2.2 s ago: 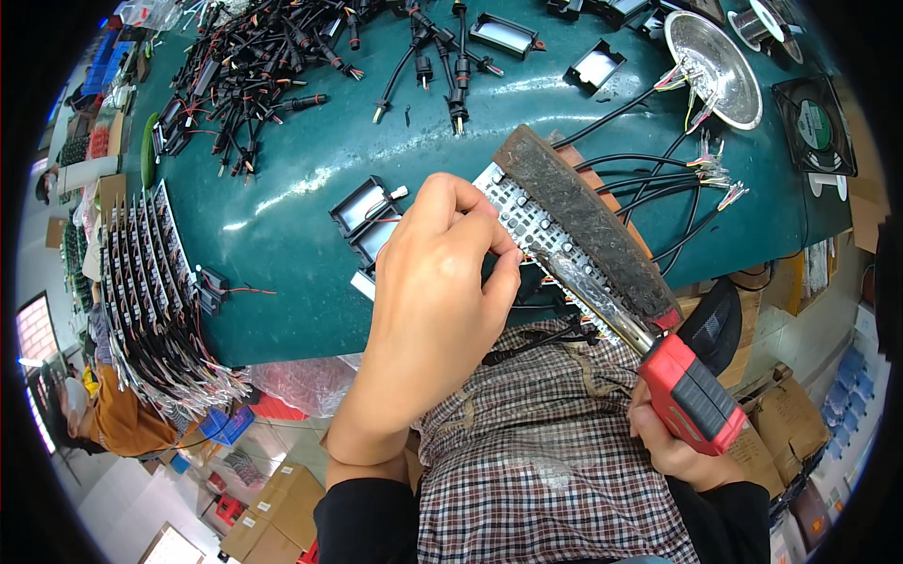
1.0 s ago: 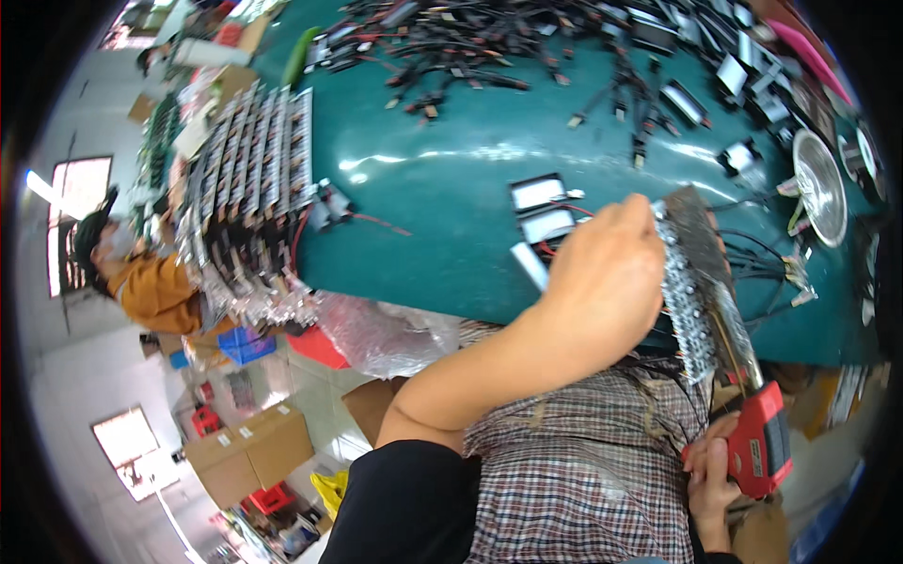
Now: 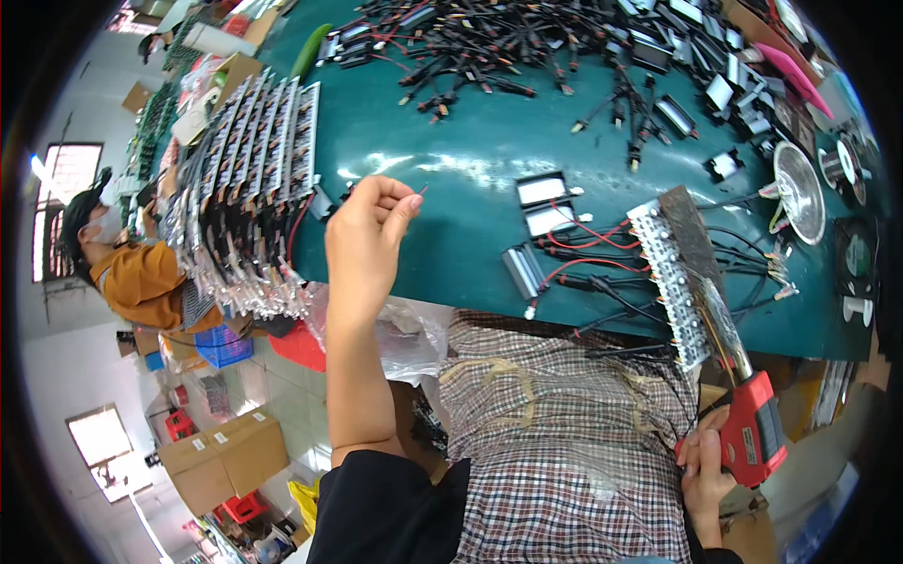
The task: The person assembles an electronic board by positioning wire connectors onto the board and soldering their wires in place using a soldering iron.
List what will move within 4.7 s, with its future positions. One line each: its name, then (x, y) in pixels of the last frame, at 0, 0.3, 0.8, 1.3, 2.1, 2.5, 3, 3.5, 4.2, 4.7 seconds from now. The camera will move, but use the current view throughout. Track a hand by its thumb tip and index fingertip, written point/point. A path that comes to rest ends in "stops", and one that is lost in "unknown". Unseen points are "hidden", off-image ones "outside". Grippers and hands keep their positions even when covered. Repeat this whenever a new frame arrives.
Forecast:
red soldering gun: (751, 405) (743, 420) (725, 433) (711, 423) (719, 426) (724, 426) (712, 436) (709, 428) (730, 429) (717, 420)
black connector housing with wires: (428, 191) (517, 198) (523, 224) (525, 225) (521, 225) (526, 224) (521, 224) stops
left hand: (413, 199)/(404, 198) (573, 245)/(565, 243) (633, 287)/(630, 284) (633, 293)/(633, 287) (630, 295)/(633, 290) (637, 292)/(637, 287) stops
right hand: (709, 429)/(708, 425) (696, 441)/(699, 445) (680, 455)/(683, 449) (661, 454)/(669, 432) (671, 450)/(680, 439) (681, 449)/(687, 453) (662, 463)/(670, 445) (662, 458)/(670, 440) (684, 450)/(686, 457) (680, 444)/(682, 449)

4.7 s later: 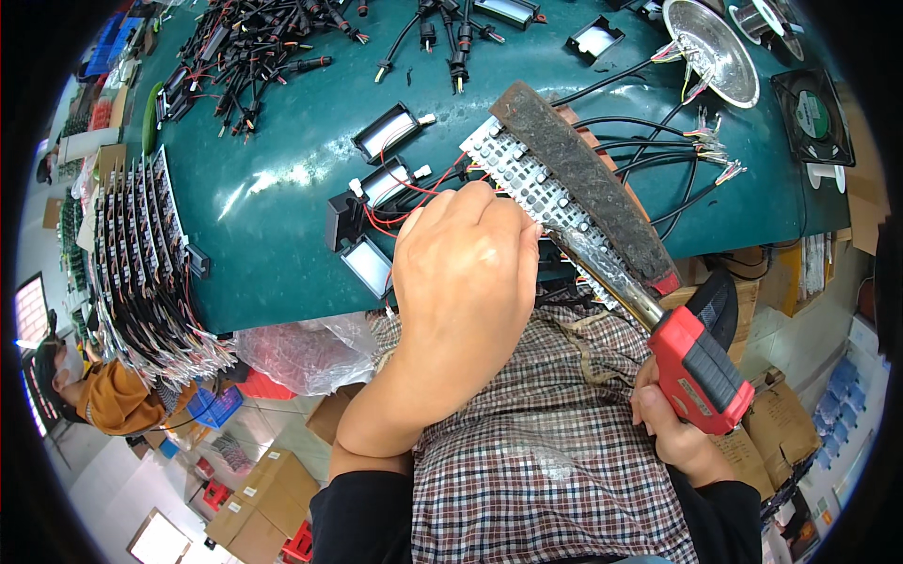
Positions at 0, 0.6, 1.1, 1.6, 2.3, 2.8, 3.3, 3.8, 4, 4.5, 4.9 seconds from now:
red soldering gun: (683, 348) (730, 341) (773, 316) (765, 311) (763, 320) (756, 327) (719, 372) (683, 366) (680, 366) (677, 366) (700, 369)
black connector housing with wires: (198, 261) (198, 261) (198, 261) (219, 251) (240, 206) (253, 210) hidden hidden hidden hidden hidden
left hand: (528, 234)/(514, 238) (528, 229)/(518, 232) (261, 221)/(240, 217) (238, 252)/(227, 261) (323, 251)/(313, 223) (281, 230)/(277, 223) (537, 261)/(529, 265) (540, 247)/(530, 254) (537, 246)/(525, 251) stops
right hand: (642, 389)/(649, 389) (667, 387)/(663, 368) (727, 348)/(724, 327) (718, 346)/(714, 327) (715, 356)/(714, 324) (707, 367)/(706, 324) (677, 406)/(678, 388) (636, 413)/(639, 393) (633, 412)/(638, 390) (631, 412)/(636, 389) (652, 414)/(656, 380)

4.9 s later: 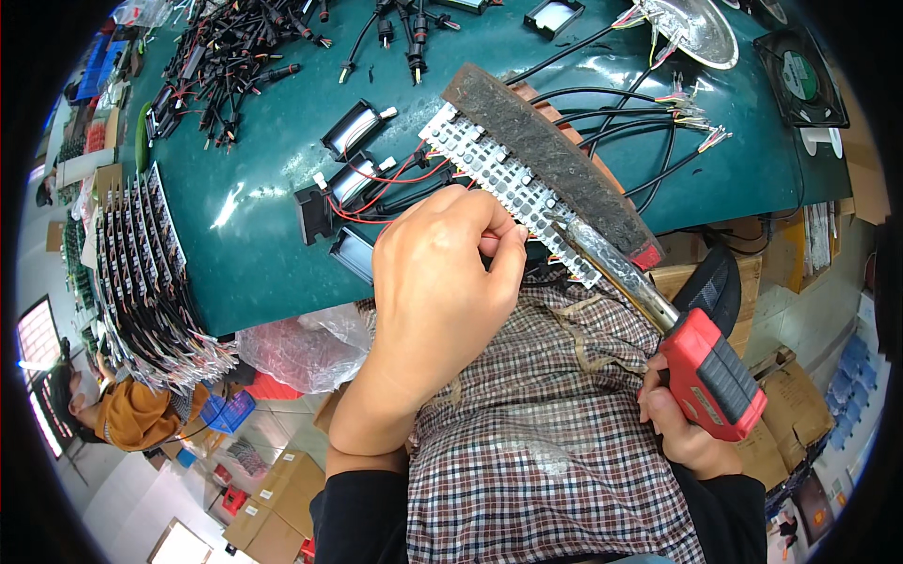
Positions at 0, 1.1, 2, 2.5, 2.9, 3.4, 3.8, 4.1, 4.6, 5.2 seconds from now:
red soldering gun: (696, 350) (683, 339) (697, 341) (744, 311) (743, 304) (741, 298) (741, 310) (740, 330) (692, 371) (679, 359)
black connector housing with wires: hidden hidden hidden hidden (152, 126) hidden hidden hidden (391, 244) (390, 244)
left hand: (510, 229)/(494, 238) (510, 227)/(497, 233) (508, 227)/(496, 240) (287, 127)/(283, 125) (216, 113)/(209, 101) (183, 159)/(186, 162) (251, 203)/(258, 204) (315, 218)/(312, 227) (530, 250)/(518, 268) (530, 251)/(518, 266)
right hand: (646, 399)/(650, 362) (634, 396)/(634, 363) (647, 389)/(650, 363) (694, 358)/(698, 303) (698, 347)/(703, 319) (692, 342)/(701, 314) (685, 357)/(691, 318) (682, 374)/(686, 335) (645, 411)/(649, 397) (635, 409)/(639, 385)

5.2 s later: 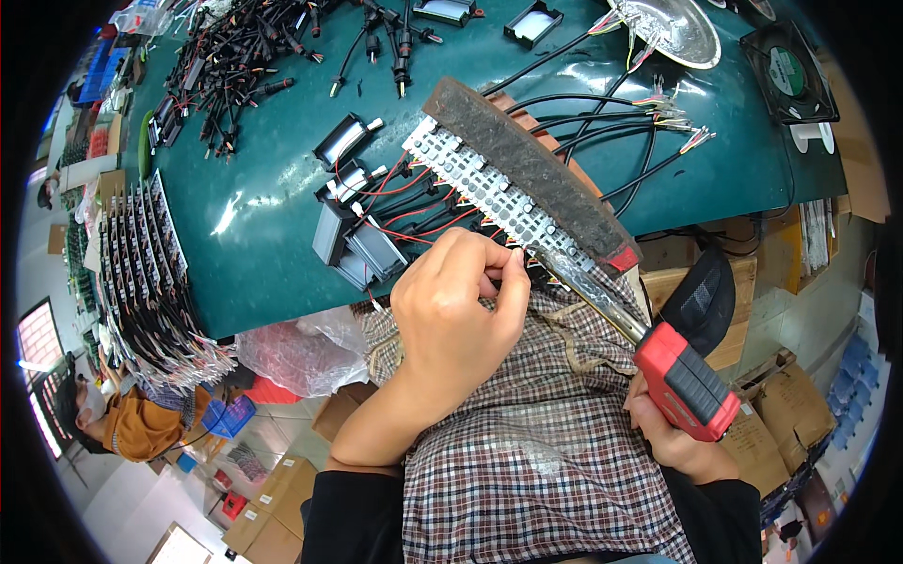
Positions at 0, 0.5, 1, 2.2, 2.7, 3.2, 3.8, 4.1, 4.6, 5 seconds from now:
red soldering gun: (667, 361) (681, 368) (687, 371) (733, 365) (795, 330) (839, 297) (833, 300) (826, 303) (816, 287) (826, 309)
black connector housing with wires: (191, 74) (191, 74) (191, 74) (191, 74) (191, 74) (191, 74) (198, 79) (202, 82) (196, 231) (209, 242)
left hand: (513, 256)/(501, 270) (513, 258)/(499, 271) (512, 260)/(501, 266) (514, 259)/(506, 265) (482, 227)/(468, 217) (192, 114)/(185, 110) (214, 55)/(206, 49) (217, 69)/(213, 67) (223, 201)/(222, 191) (270, 198)/(262, 183)
right hand: (623, 412)/(628, 387) (631, 413)/(635, 394) (633, 415)/(637, 396) (671, 400)/(673, 389) unknown

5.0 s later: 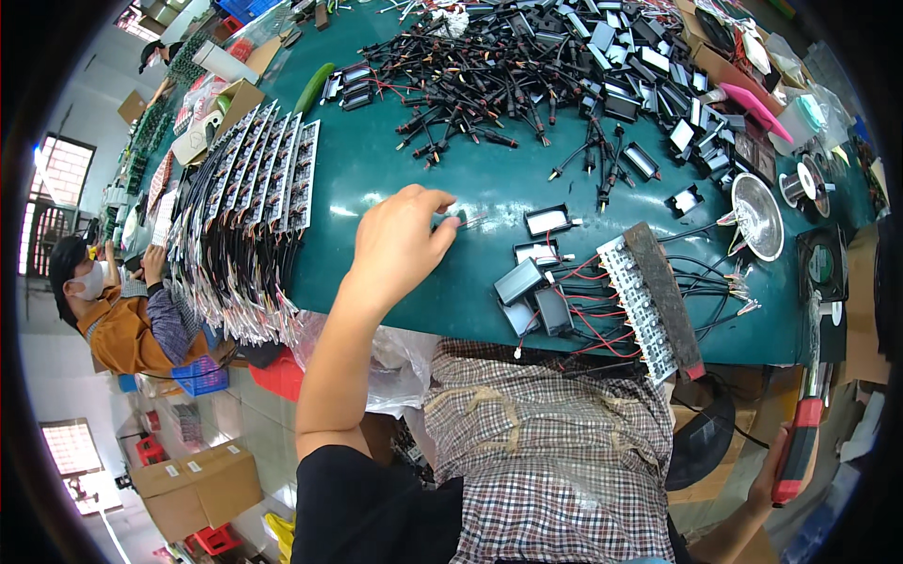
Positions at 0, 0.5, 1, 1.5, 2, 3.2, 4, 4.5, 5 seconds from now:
red soldering gun: (804, 424) (804, 445) (742, 468) (695, 468) (694, 464) (700, 471) (701, 479) (697, 474) (704, 478)
black connector housing with wires: (422, 225) (460, 256) hidden hidden hidden hidden hidden hidden hidden
left hand: (451, 221)/(446, 204) (451, 205)/(437, 208) (616, 377)/(610, 381) (628, 365)/(624, 365) (628, 363)/(626, 363) (627, 367)/(625, 366) (635, 379)/(634, 372) (627, 372)/(626, 372) unknown
right hand: (785, 433)/(792, 426) (773, 456)/(788, 435) (695, 491)/(706, 460) (657, 496)/(662, 481) (656, 491)/(661, 479) (658, 499)/(662, 486) (657, 504)/(664, 488) stops

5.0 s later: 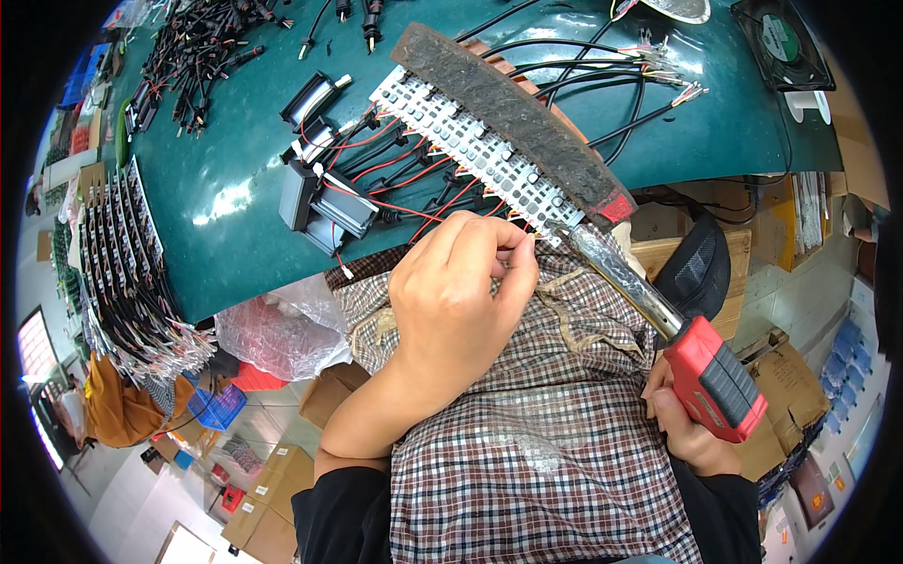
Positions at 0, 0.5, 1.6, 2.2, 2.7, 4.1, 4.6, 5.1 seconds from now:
red soldering gun: (700, 357) (687, 351) (705, 350) (693, 350) (687, 346) (721, 353) (814, 118) (743, 15)
right hand: (646, 402)/(648, 384) (642, 400)/(643, 379) (655, 389)/(657, 385) (644, 397)/(646, 374) (639, 396)/(644, 375) (662, 386)/(662, 365) (804, 137)/(786, 114) (743, 16)/(721, 15)

